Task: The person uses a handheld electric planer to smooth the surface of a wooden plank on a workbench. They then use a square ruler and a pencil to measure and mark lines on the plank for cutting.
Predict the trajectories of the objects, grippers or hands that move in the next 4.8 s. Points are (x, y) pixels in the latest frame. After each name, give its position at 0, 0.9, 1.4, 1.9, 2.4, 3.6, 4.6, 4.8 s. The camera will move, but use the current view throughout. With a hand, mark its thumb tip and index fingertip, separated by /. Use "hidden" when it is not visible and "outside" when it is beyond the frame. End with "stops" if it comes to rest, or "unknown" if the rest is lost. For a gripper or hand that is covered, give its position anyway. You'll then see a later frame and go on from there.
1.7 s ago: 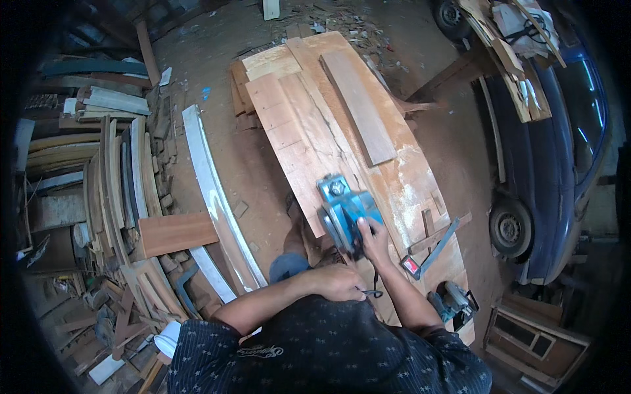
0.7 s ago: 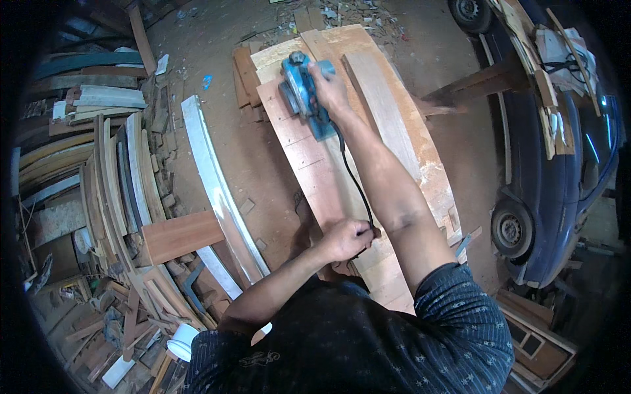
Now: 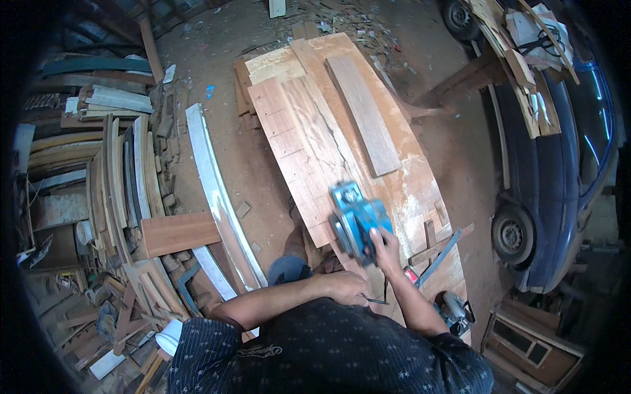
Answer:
blue electric planer: (358, 222) (305, 100) (305, 94) (349, 177) (369, 217) (305, 82) (361, 187) (366, 200)
left hand: (364, 305)/(363, 299) (339, 234)/(336, 225) (363, 222)/(356, 225) (379, 305)/(373, 296) (371, 288)/(372, 282) (356, 203)/(351, 203) (361, 299)/(356, 291) (364, 298)/(359, 292)
right hand: (372, 228)/(367, 237) (311, 78)/(315, 96) (309, 70)/(310, 89) (363, 172)/(356, 187) (387, 225)/(382, 239) (310, 54)/(312, 75) (374, 178)/(366, 193) (379, 196)/(371, 209)

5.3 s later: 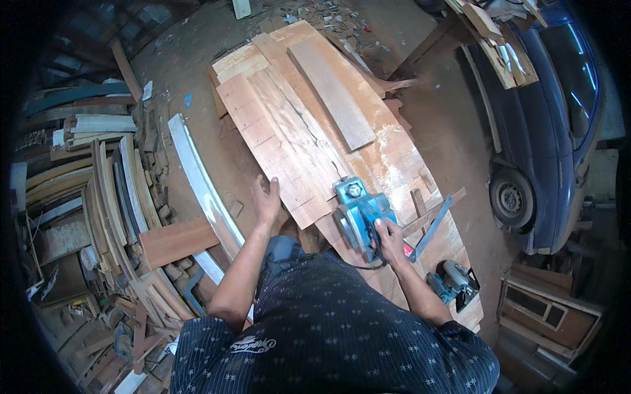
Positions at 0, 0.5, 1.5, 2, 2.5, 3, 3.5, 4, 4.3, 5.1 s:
blue electric planer: (363, 217) (320, 166) (263, 98) (306, 167) (320, 195) (245, 100) (240, 96) (312, 201) (307, 197) (222, 92)
left hand: (275, 178)/(264, 173) (282, 179)/(269, 172) (285, 181)/(271, 174) (280, 181)/(271, 175) (277, 194)/(284, 191) (313, 237)/(316, 239) (278, 228)/(281, 232) (295, 261)/(293, 263) (278, 261)/(276, 263) (255, 219)/(261, 221)
right hand: (377, 220)/(372, 231) (333, 157)/(333, 175) (266, 71)/(270, 91) (322, 155)/(320, 172) (341, 195)/(340, 213) (252, 74)/(257, 93) (245, 68)/(250, 84) (329, 204)/(329, 217) (324, 197)/(327, 211) (220, 65)/(228, 83)

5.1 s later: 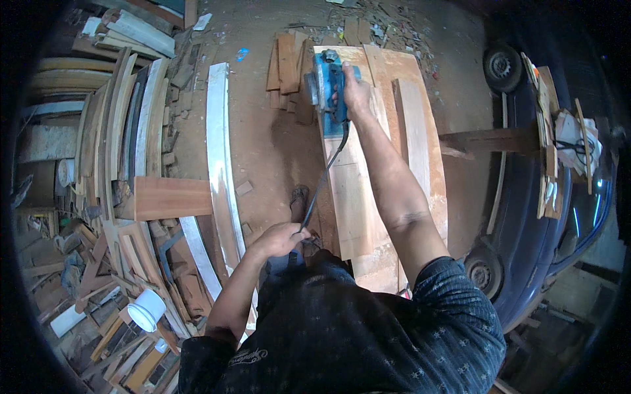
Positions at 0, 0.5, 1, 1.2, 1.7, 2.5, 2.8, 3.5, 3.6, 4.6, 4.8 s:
blue electric planer: (331, 91) (345, 161) (357, 265) (365, 284) (428, 244) stops
wide notched wooden plank: (347, 172) (347, 172) (347, 172) (347, 172) (358, 177) (348, 247) (327, 206) (330, 226) (327, 224) (322, 213) (341, 238)
steel try square with red label: (429, 290) (429, 290) (429, 290) (429, 290) (429, 290) (423, 284) (453, 296) (404, 241) (385, 238) (376, 207) (408, 196)
left hand: (303, 236)/(304, 238) (284, 261)/(285, 259) (296, 273)/(296, 268) (309, 269)/(310, 259) (333, 227)/(334, 223) (278, 331)/(292, 291) (248, 305)/(266, 249) (271, 311)/(306, 235) (268, 299)/(304, 231) (302, 249)/(283, 188) (304, 297)/(293, 220)
right hand: (345, 63)/(338, 84) (359, 146)/(350, 165) (365, 275)/(355, 280) (375, 291)/(368, 287) (441, 235)/(433, 237) (406, 286)/(408, 284) (430, 302)/(433, 297) (388, 265)/(384, 261) (375, 261)/(371, 257) (375, 254)/(370, 249) (405, 246)/(398, 243)

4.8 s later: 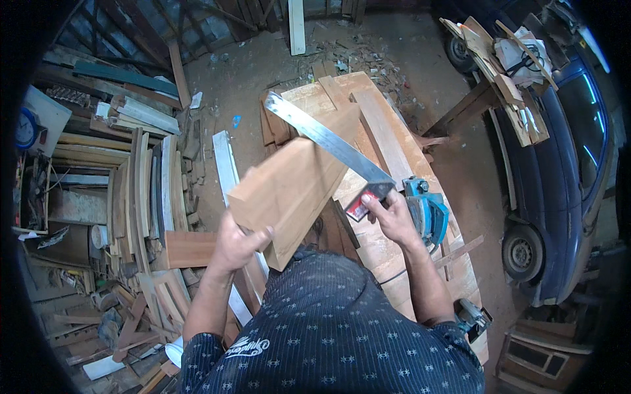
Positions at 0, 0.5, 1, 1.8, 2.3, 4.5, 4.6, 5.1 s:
wide notched wooden plank: (293, 187) (336, 198) (334, 214) (341, 215) (337, 217) (314, 222) (305, 219) (331, 214)
steel try square with red label: (337, 149) (313, 167) (360, 203) (385, 252) (382, 253) (387, 230) stops
dark pencil: hidden hidden hidden hidden hidden (542, 346) (528, 313) (406, 183)
left hand: (270, 228)/(258, 181) (318, 281)/(304, 214) (310, 298)/(302, 232) (303, 308)/(310, 235) (297, 308)/(310, 236) (258, 273)/(259, 260) (248, 266)/(248, 251) (297, 278)/(299, 274)
right hand: (365, 197)/(363, 199) (342, 210)/(339, 206) (406, 235)/(402, 236) (433, 282)/(427, 290) (427, 288)/(422, 296) (556, 370)/(568, 362) (523, 326)/(548, 309) (392, 182)/(393, 189)

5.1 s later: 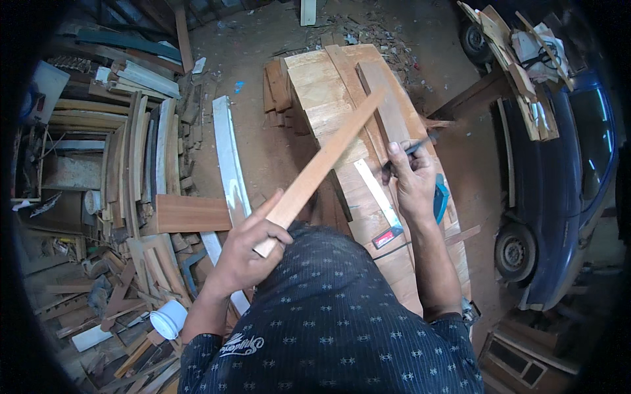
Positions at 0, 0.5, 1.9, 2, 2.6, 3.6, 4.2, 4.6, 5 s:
wide notched wooden plank: (318, 170) (319, 169) (333, 177) (331, 177) (217, 217) (214, 139) (268, 150) (303, 141) (325, 141)
steel try square with red label: (381, 201) (381, 201) (381, 201) (381, 201) (381, 201) (381, 201) (380, 202) (372, 243) (383, 250)
dark pencil: (407, 152) (360, 150) (325, 199) (323, 202) hidden hidden hidden hidden (367, 212)
left hand: (278, 245)/(281, 240) (284, 249)/(289, 247) (312, 268)/(297, 235) (310, 271)/(288, 234) (175, 277)/(157, 257) (179, 155)/(190, 144) (283, 138)/(262, 117) (339, 137)/(322, 114) (363, 148)/(355, 129)
right hand: (392, 148)/(393, 157) (351, 144)/(349, 153) (336, 208)/(312, 196) (332, 209)/(308, 198) (212, 241)/(200, 209) (195, 182)/(214, 150) (383, 231)/(396, 237) (388, 261)/(396, 263) (359, 202)/(368, 208)

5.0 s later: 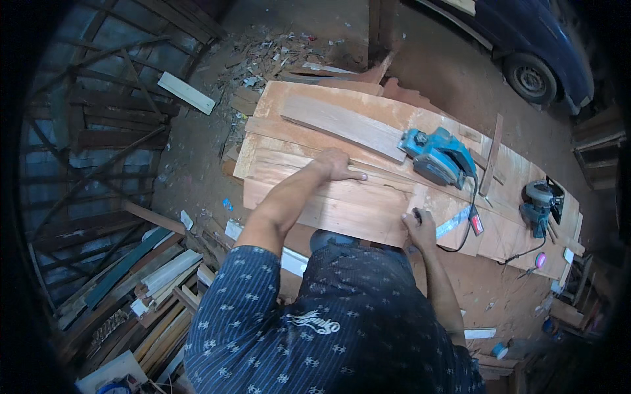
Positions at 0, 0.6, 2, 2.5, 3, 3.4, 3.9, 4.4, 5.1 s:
dark pencil: (417, 215) (412, 203) (403, 183) (385, 84) hidden hidden hidden (395, 132) (415, 202)
narrow smooth wooden board: (344, 126) (351, 128) (322, 177) (331, 181) stops
dusty narrow wooden board: (347, 87) (347, 87) (347, 87) (348, 90) (329, 80) (319, 73) (320, 80) (317, 129) (311, 128)
left hand: (365, 181)/(342, 168) (308, 123)/(296, 115) (275, 146)/(269, 137) (316, 119)/(303, 108) (314, 120)/(301, 112) unknown
right hand: (404, 216)/(415, 210) (402, 204)/(413, 202) (394, 179)/(393, 185) (376, 88)/(385, 90) (351, 75)/(357, 66) (326, 64)/(337, 55) (398, 61)/(396, 63) (385, 133)/(385, 138) (399, 200)/(417, 206)

